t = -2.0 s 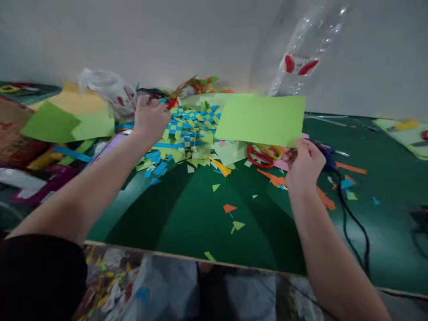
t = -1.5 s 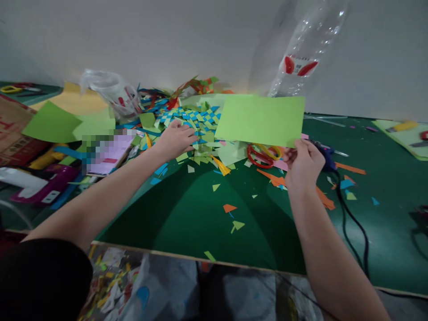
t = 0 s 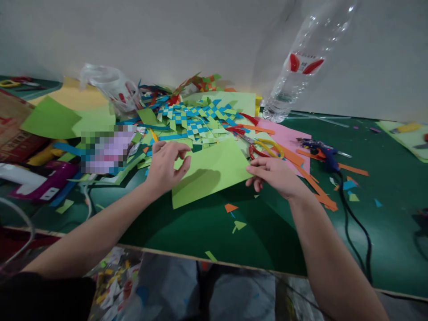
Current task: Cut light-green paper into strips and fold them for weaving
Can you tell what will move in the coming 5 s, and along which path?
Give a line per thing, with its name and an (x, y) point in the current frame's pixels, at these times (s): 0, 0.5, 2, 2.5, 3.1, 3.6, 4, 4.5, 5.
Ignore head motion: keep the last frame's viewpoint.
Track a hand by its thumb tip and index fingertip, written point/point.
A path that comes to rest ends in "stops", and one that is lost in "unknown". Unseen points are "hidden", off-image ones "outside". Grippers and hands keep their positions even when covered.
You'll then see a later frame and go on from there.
light-green paper sheet: (211, 171) (199, 187) (195, 181) stops
red and yellow scissors: (259, 147) (259, 147) (261, 151) (261, 154) (285, 139) (288, 136) (275, 142) (277, 142) (279, 142)
left hand: (187, 156)/(188, 153) (201, 175)/(206, 169) (199, 182)/(207, 172) (200, 182)/(206, 173) (201, 182)/(207, 173) (201, 183)/(208, 174) (201, 183)/(207, 174) (201, 183)/(207, 174) (205, 189)/(214, 179)
right hand: (245, 168)/(246, 172) (268, 154)/(270, 147) (273, 158)/(272, 152) (257, 162)/(272, 154) (272, 144)/(285, 146) (278, 141)/(288, 134) (269, 149)/(270, 146) (278, 139)/(276, 153) (271, 142)/(278, 152)

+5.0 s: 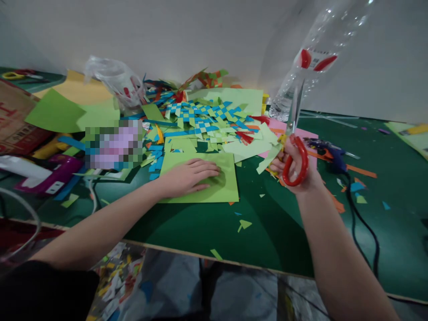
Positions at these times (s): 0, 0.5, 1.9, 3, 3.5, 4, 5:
red and yellow scissors: (292, 141) (307, 143) (278, 192) (268, 195) (266, 197) (264, 197) (258, 198)
left hand: (211, 186)/(220, 176) (210, 201)/(224, 181) (212, 192)/(225, 175) (212, 189)/(227, 179) stops
right hand: (282, 141)/(287, 151) (319, 132)/(280, 139) (287, 198)/(275, 186) (277, 206)/(266, 188) (275, 206)/(266, 190) (273, 206)/(264, 190) (267, 207)/(258, 191)

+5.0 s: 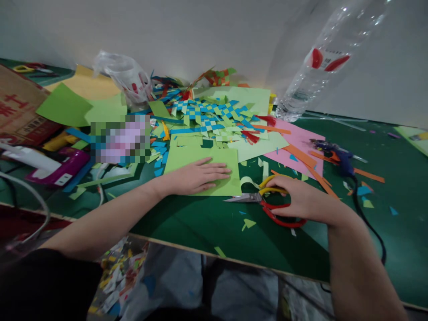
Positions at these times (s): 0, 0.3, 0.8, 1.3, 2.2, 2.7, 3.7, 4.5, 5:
light-green paper sheet: (203, 172) (203, 172) (202, 172) (203, 171) (203, 172) (203, 171) (205, 171) (210, 171) (214, 170)
red and yellow scissors: (263, 198) (259, 197) (258, 198) (253, 198) (248, 199) (249, 199) (251, 198) (259, 196) (259, 195)
right hand: (271, 208)/(263, 191) (266, 207)/(259, 191) (266, 208)/(258, 192) (261, 208)/(254, 192) (257, 209)/(250, 193) (259, 210)/(250, 193) (261, 209)/(253, 193) (272, 207)/(262, 191) (266, 210)/(261, 192)

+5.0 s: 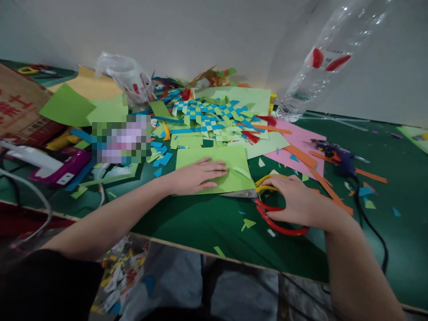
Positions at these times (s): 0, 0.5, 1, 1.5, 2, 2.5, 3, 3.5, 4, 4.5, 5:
red and yellow scissors: (259, 195) (255, 195) (255, 195) (249, 194) (251, 197) (261, 197) (260, 197) (253, 196) (251, 198) (248, 201) (241, 200)
left hand: (218, 185)/(229, 175) (219, 186)/(232, 175) (219, 186)/(233, 175) (219, 184)/(232, 175) (219, 184)/(233, 175) (221, 180)/(231, 178) (221, 189)/(232, 183) stops
right hand: (266, 210)/(261, 192) (262, 205)/(257, 191) (261, 203)/(256, 190) (257, 205)/(251, 189) (258, 206)/(254, 193) (268, 208)/(262, 193) (265, 207)/(261, 192) (260, 206)/(255, 192) (258, 208)/(254, 194) (256, 209)/(250, 195) (250, 211)/(244, 194)

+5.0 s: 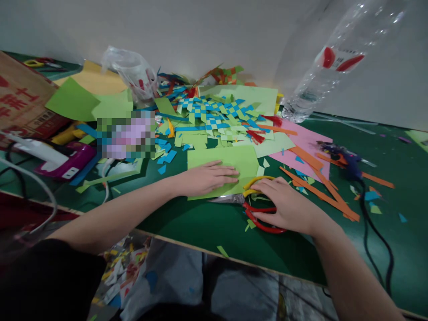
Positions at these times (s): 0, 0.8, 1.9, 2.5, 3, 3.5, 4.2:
light-green paper sheet: (223, 172) (223, 171) (224, 172) (224, 172) (224, 172) (223, 172) (240, 171)
red and yellow scissors: (245, 201) (243, 202) (230, 203) (227, 205) (225, 210) (265, 187) (298, 153)
left hand: (222, 185)/(238, 182) (221, 184)/(238, 182) (221, 184)/(237, 182) (220, 184)/(238, 182) (222, 184)/(239, 181) (215, 166)/(224, 162) (222, 193)/(237, 179)
right hand: (254, 212)/(248, 194) (250, 213)/(244, 194) (237, 216)/(235, 195) (236, 217)/(233, 195) (237, 219)/(231, 200) (272, 196)/(268, 181) (296, 163)/(307, 153)

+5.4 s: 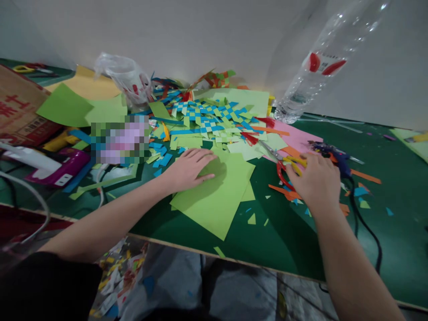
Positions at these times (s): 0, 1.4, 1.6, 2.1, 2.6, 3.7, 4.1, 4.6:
light-green paper sheet: (214, 189) (239, 172) (250, 163) (258, 146) (252, 142) (231, 134) (231, 139) (236, 145)
red and yellow scissors: (283, 162) (287, 171) stops
left hand: (214, 175)/(216, 158) (209, 161)/(211, 146) (209, 161)/(209, 144) (212, 164)/(210, 136) (203, 152)/(192, 118) (192, 144)/(179, 116) (194, 146)/(187, 123) (194, 142)/(192, 131)
right hand: (288, 164)/(296, 157) (272, 169)/(271, 164) (280, 164)/(282, 157) (296, 156)/(303, 153) (288, 165)/(288, 150) (280, 166)/(279, 155) (281, 167)/(279, 162) (283, 171)/(281, 176)

